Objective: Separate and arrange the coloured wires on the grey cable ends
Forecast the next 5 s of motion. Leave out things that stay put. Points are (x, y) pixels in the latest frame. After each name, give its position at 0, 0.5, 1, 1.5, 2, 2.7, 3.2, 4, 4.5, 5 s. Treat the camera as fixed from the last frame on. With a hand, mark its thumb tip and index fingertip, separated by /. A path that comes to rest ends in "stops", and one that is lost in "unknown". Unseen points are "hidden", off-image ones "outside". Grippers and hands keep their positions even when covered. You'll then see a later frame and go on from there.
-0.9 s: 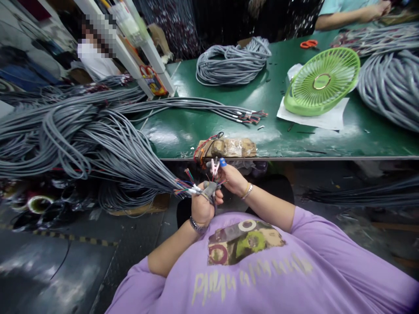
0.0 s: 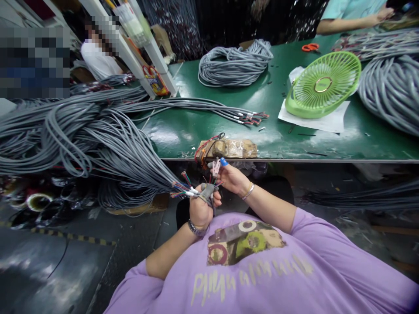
left hand: (212, 185)/(213, 190) (214, 182)/(214, 188) (215, 186)/(216, 194) (229, 197)/(227, 207) (219, 190)/(219, 196) (214, 186)/(217, 191) (217, 181)/(219, 186) stops
right hand: (221, 156)/(212, 166) (217, 157)/(213, 166) (220, 162)/(216, 178) (215, 192)/(218, 191) (218, 184)/(220, 185) (222, 159)/(218, 171) (219, 155)/(212, 166) (218, 160)/(215, 169) (219, 156)/(214, 168) (220, 156)/(213, 169)

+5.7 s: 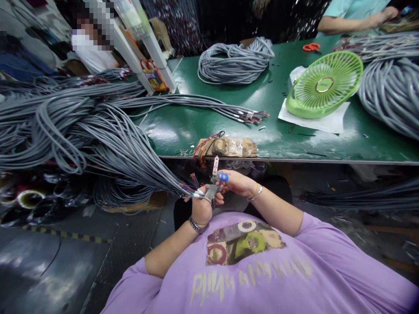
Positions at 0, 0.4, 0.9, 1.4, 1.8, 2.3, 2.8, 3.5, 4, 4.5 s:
left hand: (215, 186)/(217, 192) (217, 189)/(218, 194) (223, 192)/(223, 198) (217, 189)/(218, 195) (213, 186)/(215, 192) (219, 189)/(218, 198) (215, 187)/(216, 195) (213, 188)/(214, 193) (217, 179)/(216, 186) (214, 185)/(214, 191)
right hand: (218, 177)/(217, 181) (216, 186)/(219, 185) (225, 172)/(226, 171) (216, 187)/(219, 186) (219, 188)/(219, 185) (218, 187)/(218, 187) (218, 185)/(220, 184) (222, 164)/(221, 172) (216, 156)/(212, 166) (218, 156)/(210, 168)

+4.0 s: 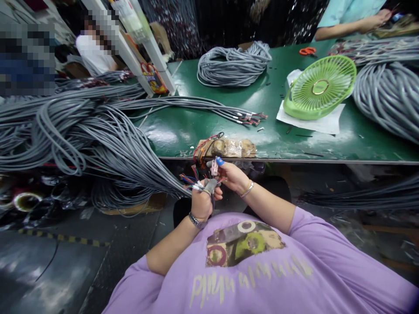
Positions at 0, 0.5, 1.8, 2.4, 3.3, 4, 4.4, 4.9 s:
left hand: (216, 179)/(216, 186) (213, 185)/(214, 191) (213, 187)/(213, 193) (210, 184)/(211, 190) (212, 183)/(212, 190) (211, 181)/(211, 188) (214, 179)/(213, 186) (213, 185)/(212, 192)
right hand: (216, 156)/(211, 166) (217, 157)/(210, 169) (216, 182)/(220, 183) (220, 160)/(215, 171) (220, 159)/(214, 174) (217, 157)/(210, 169) (216, 156)/(210, 167) (218, 164)/(213, 176)

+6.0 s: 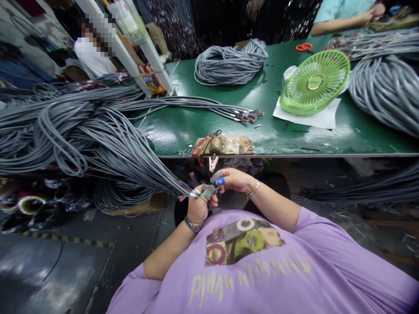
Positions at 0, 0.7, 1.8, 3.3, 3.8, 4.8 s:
left hand: (213, 186)/(213, 194) (213, 185)/(216, 192) (206, 182)/(209, 190) (210, 181)/(210, 186) (213, 185)/(213, 191) (218, 188)/(218, 193)
right hand: (217, 184)/(214, 182) (213, 182)/(214, 182) (211, 180)/(214, 182) (218, 157)/(211, 172) (217, 184)/(219, 185) (214, 182)/(219, 183)

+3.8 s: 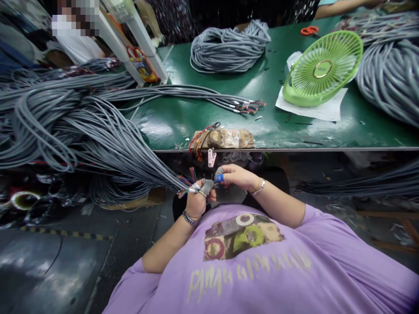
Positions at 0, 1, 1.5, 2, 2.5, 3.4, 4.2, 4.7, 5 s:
left hand: (212, 181)/(212, 186) (217, 184)/(217, 189) (210, 182)/(212, 186) (206, 181)/(209, 185) (203, 180)/(206, 185) (207, 175)/(209, 181) (212, 173)/(213, 180) (209, 177)/(211, 183) (209, 172)/(210, 178)
right hand: (216, 180)/(218, 180) (213, 178)/(218, 178) (211, 173)/(212, 176) (208, 179)/(212, 179) (206, 178)/(212, 179) (212, 153)/(209, 163) (215, 145)/(207, 157) stops

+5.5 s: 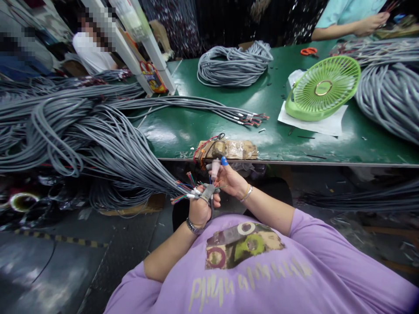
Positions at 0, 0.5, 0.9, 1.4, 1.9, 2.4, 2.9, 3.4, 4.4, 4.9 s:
left hand: (213, 185)/(214, 191) (210, 181)/(212, 187) (212, 181)/(212, 187) (213, 182)/(213, 188) (209, 191)/(212, 197) (213, 193)/(214, 201) (213, 193)/(215, 201) (220, 196)/(219, 203) (214, 193)/(215, 196) (215, 194)/(216, 197)
right hand: (222, 156)/(210, 167) (221, 157)/(211, 167) (219, 154)/(212, 166) (221, 155)/(211, 166) (216, 179)/(217, 184) (215, 188)/(216, 187) (217, 186)/(217, 188) (213, 188)/(215, 189) (216, 184)/(215, 185) (213, 190)/(211, 190)

